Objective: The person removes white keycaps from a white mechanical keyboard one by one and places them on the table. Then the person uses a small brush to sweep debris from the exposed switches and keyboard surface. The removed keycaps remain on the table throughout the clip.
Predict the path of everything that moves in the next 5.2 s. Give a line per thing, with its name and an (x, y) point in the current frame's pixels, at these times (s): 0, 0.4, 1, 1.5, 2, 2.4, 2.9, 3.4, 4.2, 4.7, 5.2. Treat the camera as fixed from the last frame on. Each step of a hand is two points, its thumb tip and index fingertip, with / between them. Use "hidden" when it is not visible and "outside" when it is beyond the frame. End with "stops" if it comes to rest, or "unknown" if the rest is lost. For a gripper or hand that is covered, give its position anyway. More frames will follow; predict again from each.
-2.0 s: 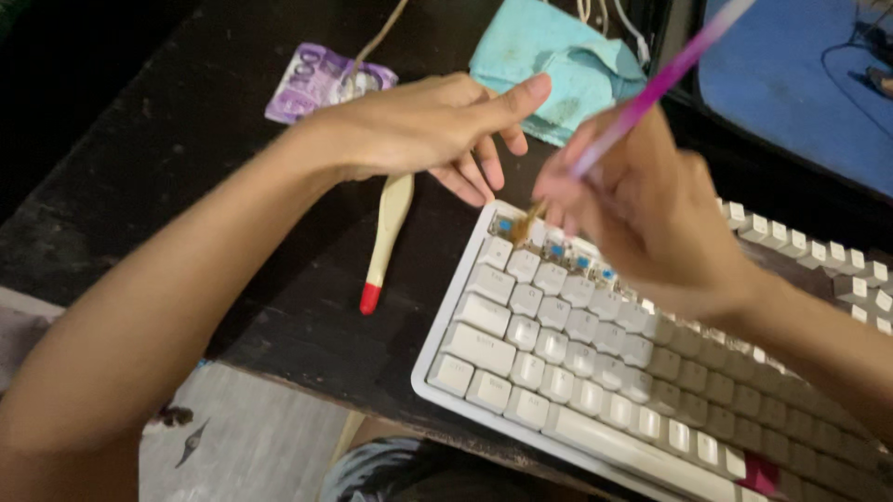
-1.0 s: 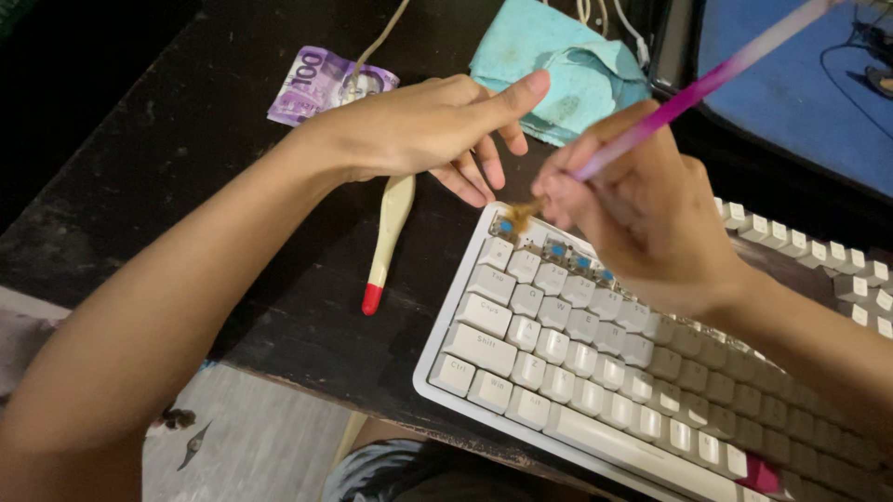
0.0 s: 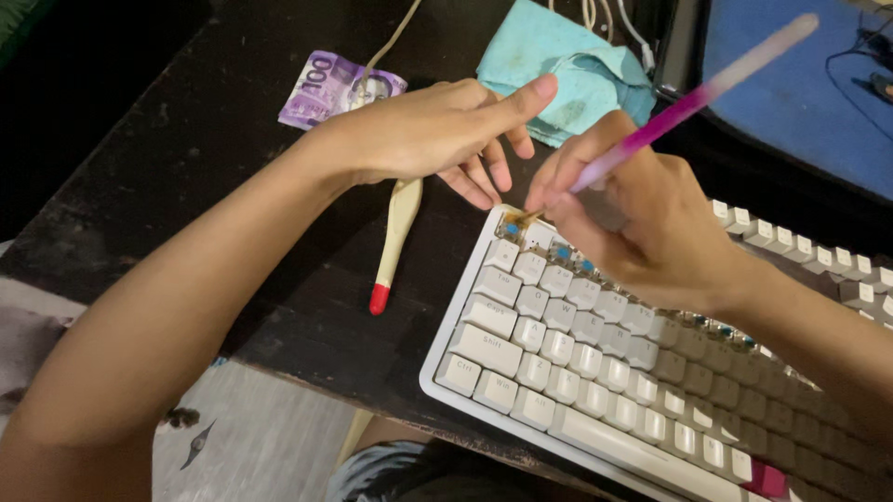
thin pink and white paintbrush: (656, 128) (669, 138) (677, 117) (685, 143) (677, 133) (648, 158) (688, 140) (674, 139) (622, 131) (638, 141) (620, 106)
right hand: (554, 201)/(570, 184) (556, 198)/(575, 180) (559, 205)/(576, 195) (568, 197)/(584, 175) (551, 205)/(574, 185) (549, 208)/(563, 184) (556, 201)/(579, 181) (563, 204)/(579, 193) (535, 203)/(555, 179) (533, 204)/(558, 177) (526, 201)/(551, 182)

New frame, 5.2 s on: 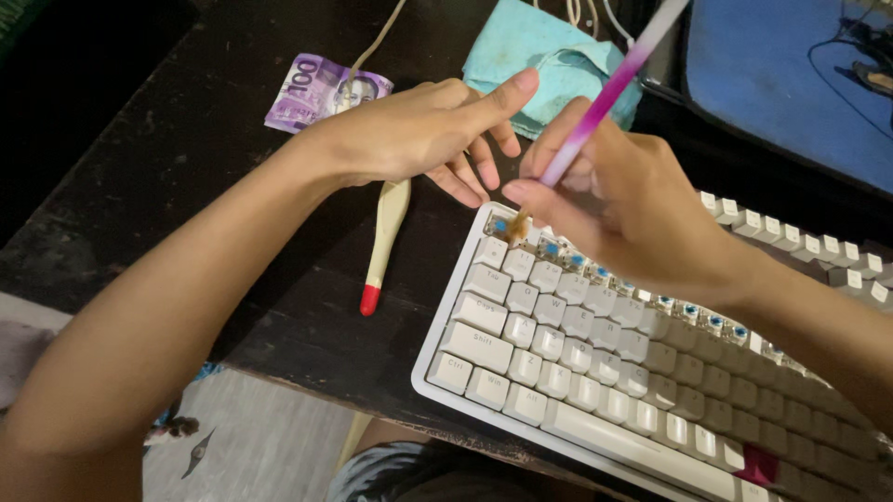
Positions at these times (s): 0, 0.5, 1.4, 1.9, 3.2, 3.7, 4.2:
thin pink and white paintbrush: (604, 102) (669, 149) (602, 93) (612, 141) (643, 111) (640, 137) (656, 205)
right hand: (514, 198)/(538, 178) (545, 188)/(576, 167) (524, 175)/(556, 151) (517, 204)/(546, 182) (522, 174)/(549, 196) (493, 175)/(532, 202) (509, 194)/(542, 209)

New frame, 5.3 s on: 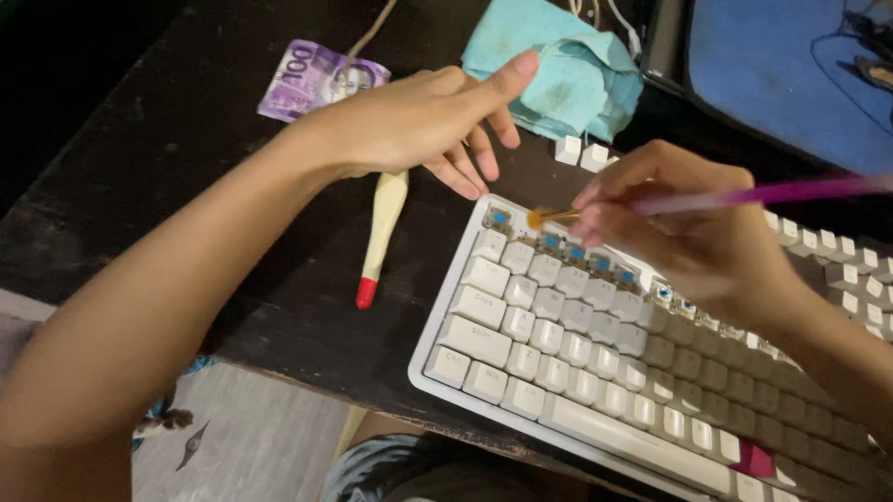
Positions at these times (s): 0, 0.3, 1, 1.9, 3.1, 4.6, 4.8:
thin pink and white paintbrush: (739, 197) (771, 188) (747, 202) (746, 242) (746, 241) (760, 223) (757, 244)
right hand: (604, 210)/(607, 210) (610, 198)/(628, 214) (589, 211)/(629, 234) (603, 243)/(614, 239) (609, 238)/(620, 245) (594, 231)/(614, 236) (592, 234)/(608, 240)

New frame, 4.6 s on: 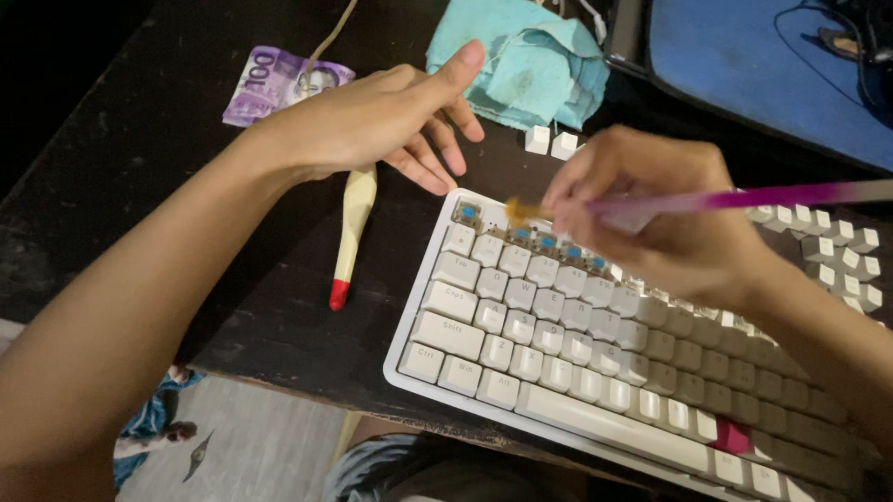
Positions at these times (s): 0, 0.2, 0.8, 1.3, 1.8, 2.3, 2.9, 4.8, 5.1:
thin pink and white paintbrush: (712, 201) (710, 222) (707, 261) (694, 281) (700, 276) (703, 262) (699, 273) hidden outside
left hand: (467, 60)/(467, 142) (469, 58)/(467, 144) (465, 64)/(465, 143) (461, 62)/(463, 141) (457, 60)/(461, 143) (458, 63)/(460, 141) (457, 61)/(461, 141) (476, 181)/(435, 204) (462, 183)/(417, 236)
right hand: (555, 219)/(575, 223) (554, 223)/(570, 227) (552, 226)/(562, 230) (559, 239)/(571, 244) (555, 237)/(564, 238) (551, 235)/(566, 238) (562, 242)/(579, 244) outside/(892, 342) outside

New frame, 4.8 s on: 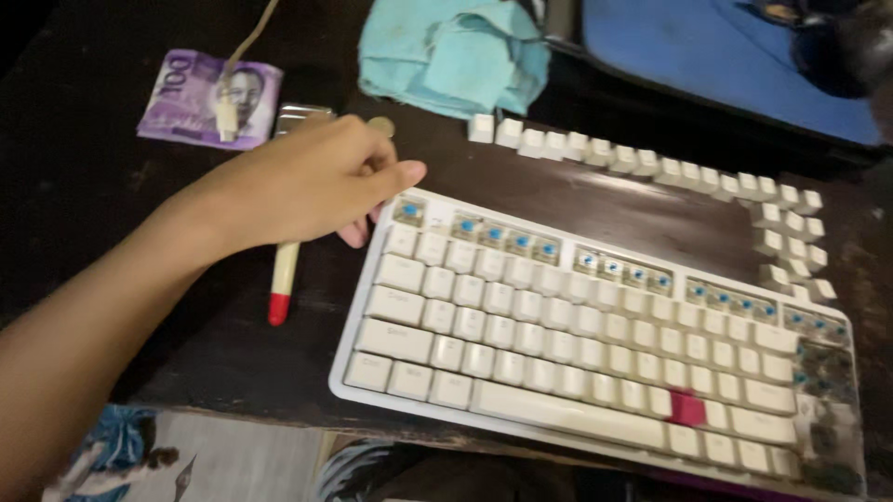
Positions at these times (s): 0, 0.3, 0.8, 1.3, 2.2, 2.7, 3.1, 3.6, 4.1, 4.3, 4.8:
thin pink and white paintbrush: hidden outside outside (825, 253) (861, 248) (880, 254) (874, 260) outside outside (890, 236) (794, 173)
white mechanical keyboard: (614, 332) (615, 341) (619, 324) (626, 317) (613, 333) (606, 326) (607, 337) (607, 342) (617, 356) (618, 357) (613, 339)
left hand: (417, 168)/(380, 195) (407, 170)/(366, 228) (415, 137)/(405, 178) (420, 123)/(415, 160) (439, 143)/(396, 185) (516, 201)/(480, 243) (490, 161)/(454, 207) (480, 190)/(460, 216) (431, 172)/(431, 207) (426, 178)/(432, 208) (425, 177)/(433, 209)
right hand: (861, 294)/(835, 297) (886, 367)/(863, 381) outside/(843, 318) (795, 277)/(788, 278) (818, 265)/(834, 271) (838, 267)/(802, 269) (831, 269)/(794, 289) (866, 247)/(825, 279) outside (796, 229)/(803, 214) (639, 214)/(649, 197)

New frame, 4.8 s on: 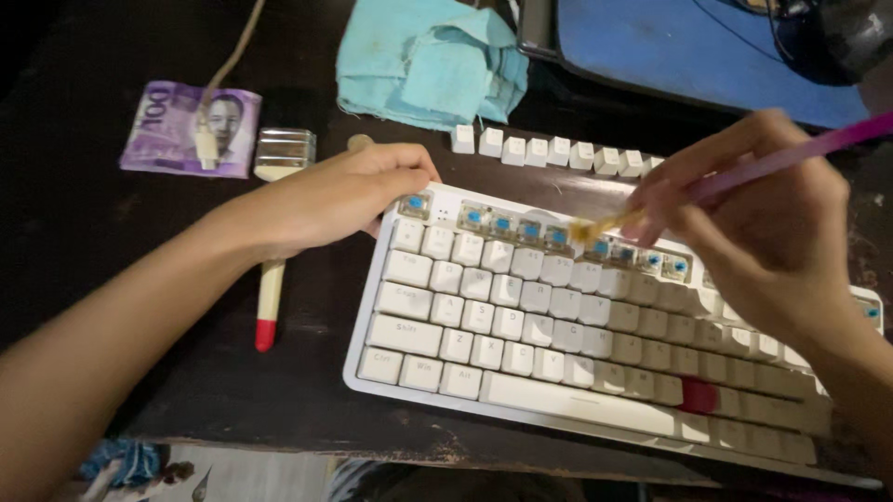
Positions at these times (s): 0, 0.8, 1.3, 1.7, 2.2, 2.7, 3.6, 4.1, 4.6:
thin pink and white paintbrush: (788, 156) (774, 167) (759, 190) (739, 164) (744, 174) (736, 188) (764, 144) (723, 137) (706, 187)
right hand: (640, 205)/(649, 188) (628, 213)/(635, 219) (609, 217)/(625, 222) (595, 193)/(608, 192) (577, 231)/(591, 217) (603, 193)/(616, 202) (615, 154)/(619, 205) (590, 160)/(593, 208) (554, 149)/(579, 193)

